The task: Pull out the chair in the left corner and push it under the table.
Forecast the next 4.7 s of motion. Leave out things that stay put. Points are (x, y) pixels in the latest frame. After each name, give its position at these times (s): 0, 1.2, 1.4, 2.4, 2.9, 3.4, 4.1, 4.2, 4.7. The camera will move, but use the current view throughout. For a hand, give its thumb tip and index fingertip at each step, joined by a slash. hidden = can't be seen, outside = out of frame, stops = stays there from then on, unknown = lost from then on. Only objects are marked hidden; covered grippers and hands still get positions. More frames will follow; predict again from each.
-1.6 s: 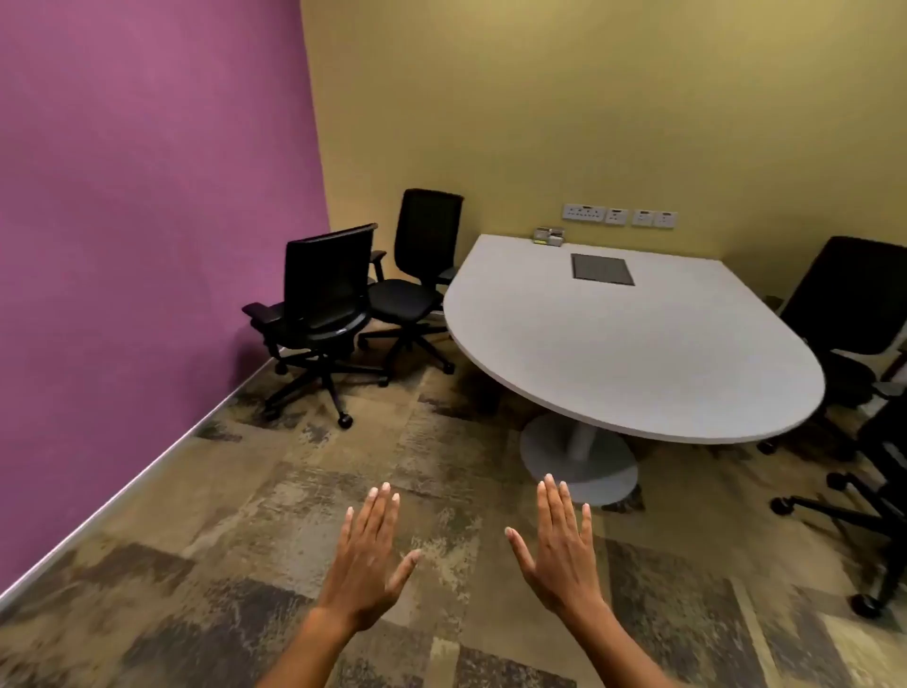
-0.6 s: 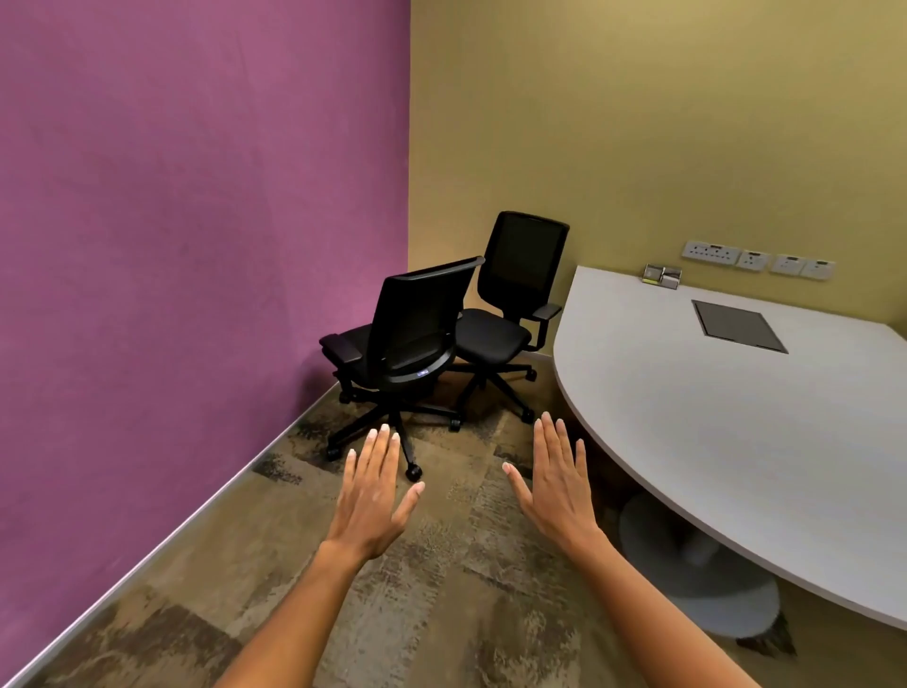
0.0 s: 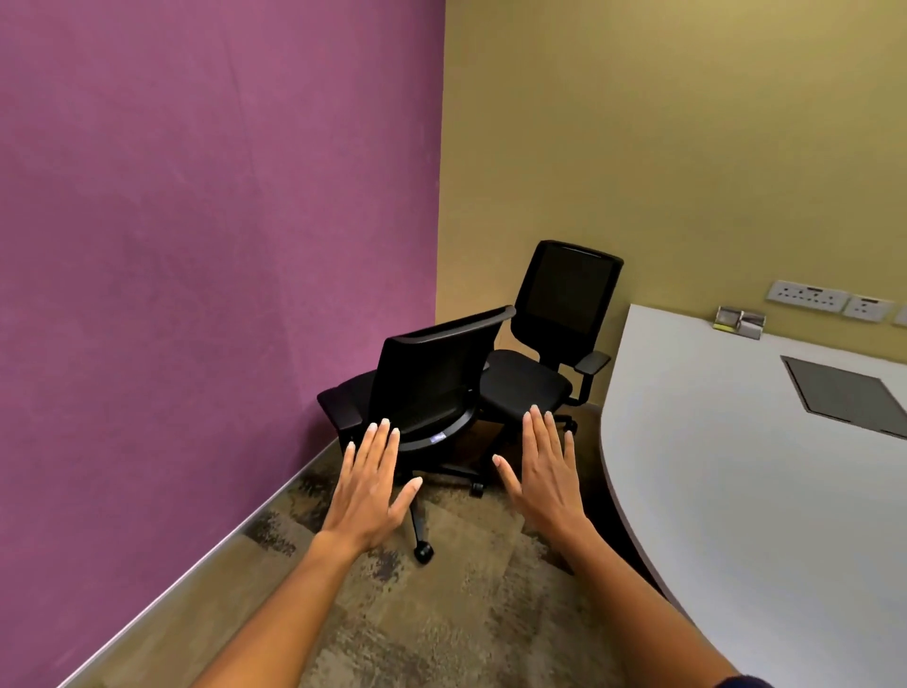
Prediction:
black mesh-back office chair: (418, 404) (418, 404) (424, 402) (425, 419) (433, 444) (439, 491) (431, 568) (429, 579) (521, 613)
left hand: (418, 475)/(389, 425) (448, 341)/(437, 313) (448, 341)/(438, 317) (425, 361)/(421, 340) (405, 396)/(410, 372) (395, 459)/(405, 434) (301, 526)/(338, 478) (281, 527)/(320, 475) (218, 471)/(260, 415)
right hand: (498, 454)/(528, 412) (462, 322)/(474, 299) (469, 331)/(471, 307) (465, 358)/(472, 347) (455, 399)/(470, 389) (456, 461)/(478, 448) (350, 577)/(393, 559) (322, 582)/(377, 565) (225, 453)/(298, 453)

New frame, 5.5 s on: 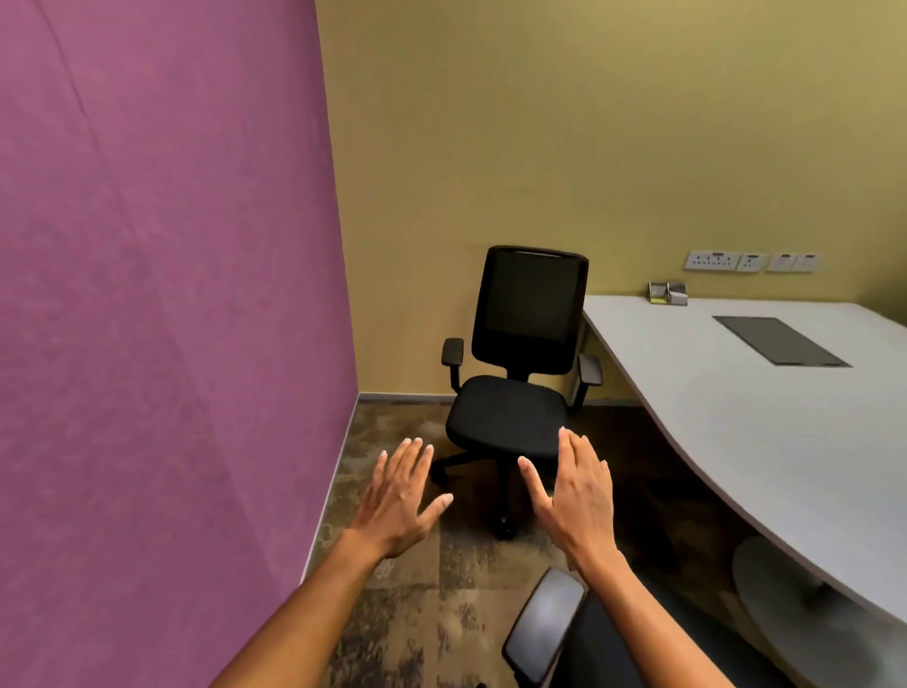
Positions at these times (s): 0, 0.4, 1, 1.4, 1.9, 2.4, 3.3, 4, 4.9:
black mesh-back office chair: (517, 372) (517, 372) (517, 372) (517, 372) (517, 372) (517, 372) (504, 353) (485, 363) (500, 343)
left hand: (446, 491)/(426, 439) (433, 414)/(422, 382) (415, 311)/(412, 292) (435, 279)/(435, 265) (480, 234)/(483, 225) (517, 226)/(526, 220) (488, 226)/(505, 230) (430, 267)/(444, 277) (461, 262)/(479, 271)
right hand: (526, 460)/(563, 431) (489, 378)/(523, 363) (463, 295)/(492, 293) (479, 269)/(503, 271) (486, 243)/(509, 246) (506, 232)/(522, 248) (455, 244)/(457, 248) (440, 265)/(452, 276) (463, 265)/(476, 279)

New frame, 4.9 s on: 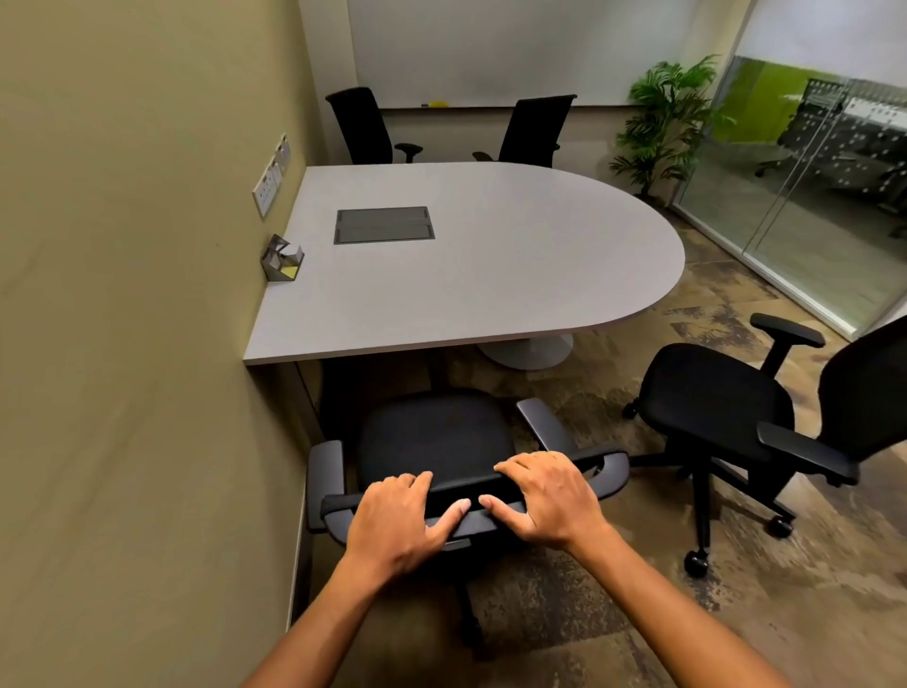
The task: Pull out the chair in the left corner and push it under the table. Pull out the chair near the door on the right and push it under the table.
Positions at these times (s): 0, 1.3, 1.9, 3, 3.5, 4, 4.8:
black mesh-back office chair: (451, 489) (417, 427) (417, 402) (390, 380) stops
left hand: (463, 502)/(427, 470) (398, 342)/(380, 347) (393, 296)/(379, 300) (408, 297)/(393, 297) (540, 346)/(529, 333) (796, 408)/(753, 388) outside
right hand: (483, 495)/(499, 468) (413, 340)/(436, 342) (406, 289)/(429, 301) (455, 326)/(473, 307) (647, 403)/(686, 392) outside outside

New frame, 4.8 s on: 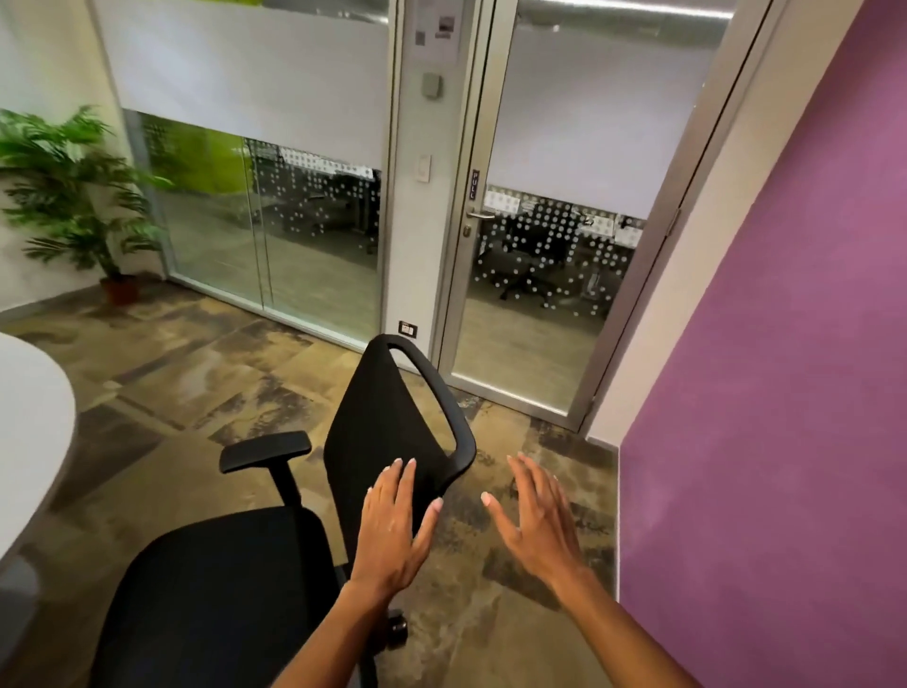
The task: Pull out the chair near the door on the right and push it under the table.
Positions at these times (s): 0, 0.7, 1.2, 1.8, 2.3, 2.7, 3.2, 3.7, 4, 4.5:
black mesh-back office chair: (305, 539) (363, 449) (399, 431) (442, 424) (457, 397) (434, 405) (386, 470) (283, 536) (188, 553) (60, 611)
left hand: (436, 500)/(411, 465) (407, 385)/(383, 382) (453, 377)/(409, 403) (475, 391)/(436, 437) (488, 383)/(469, 422) (461, 391)/(430, 431) (399, 452)/(363, 509) (285, 551)/(232, 609) (179, 567)/(112, 630) (27, 625)/outside
right hand: (487, 495)/(509, 457) (402, 359)/(389, 352) (423, 364)/(408, 377) (458, 385)/(419, 393) (483, 374)/(446, 383) (459, 382)/(421, 391) (411, 427)/(380, 431) (311, 512)/(304, 497) (210, 519)/(234, 499) (82, 566)/(122, 544)

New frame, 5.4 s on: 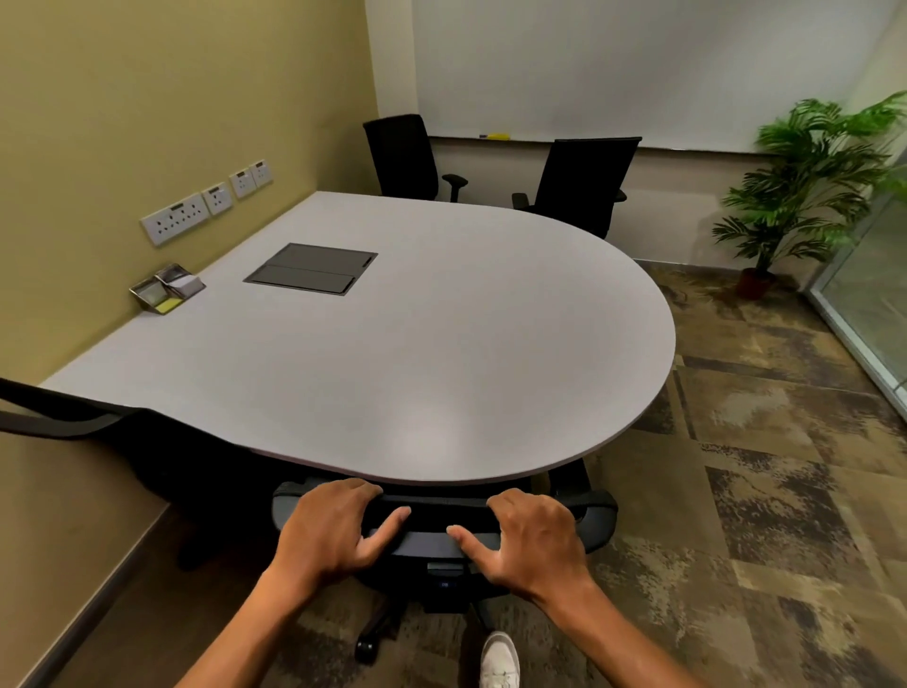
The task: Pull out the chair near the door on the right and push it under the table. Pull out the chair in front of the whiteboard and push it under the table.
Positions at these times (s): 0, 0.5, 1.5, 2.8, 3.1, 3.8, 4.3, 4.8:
black mesh-back office chair: (442, 546) (426, 510) (424, 509) (679, 452) hidden hidden hidden hidden
left hand: (406, 506)/(381, 493) (397, 445)/(365, 454) (387, 438)/(364, 434) (870, 373)/(822, 344) (828, 307)/(788, 298) (798, 201)/(775, 192) (734, 154)/(710, 152) (646, 131)/(628, 127)
right hand: (453, 518)/(505, 532) (447, 457)/(492, 475) (449, 453)/(484, 451) outside (898, 309)/(905, 300) (834, 194)/(841, 194) (752, 145)/(757, 135) (659, 124)/(657, 117)

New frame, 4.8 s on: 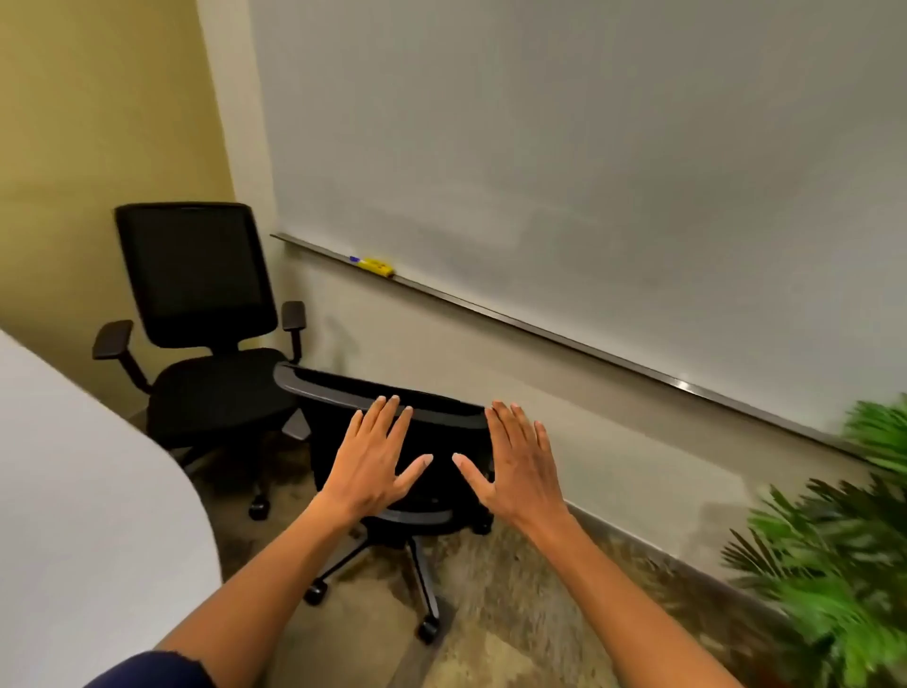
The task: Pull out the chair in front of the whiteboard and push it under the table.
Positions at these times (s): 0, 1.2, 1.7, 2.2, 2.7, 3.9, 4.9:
black mesh-back office chair: (397, 461) (409, 453) (445, 529) (470, 595) (503, 558) hidden hidden
left hand: (429, 453)/(406, 407) (388, 415)/(356, 428) (492, 506)/(457, 552) (585, 478)/(543, 526) (591, 365)/(543, 372) (395, 269)/(366, 277) (284, 215)/(256, 202)
right hand: (458, 453)/(491, 404) (404, 442)/(406, 422) (537, 545)/(486, 509) (611, 474)/(561, 476) (603, 331)/(574, 323) (394, 237)/(379, 237) (259, 184)/(256, 185)

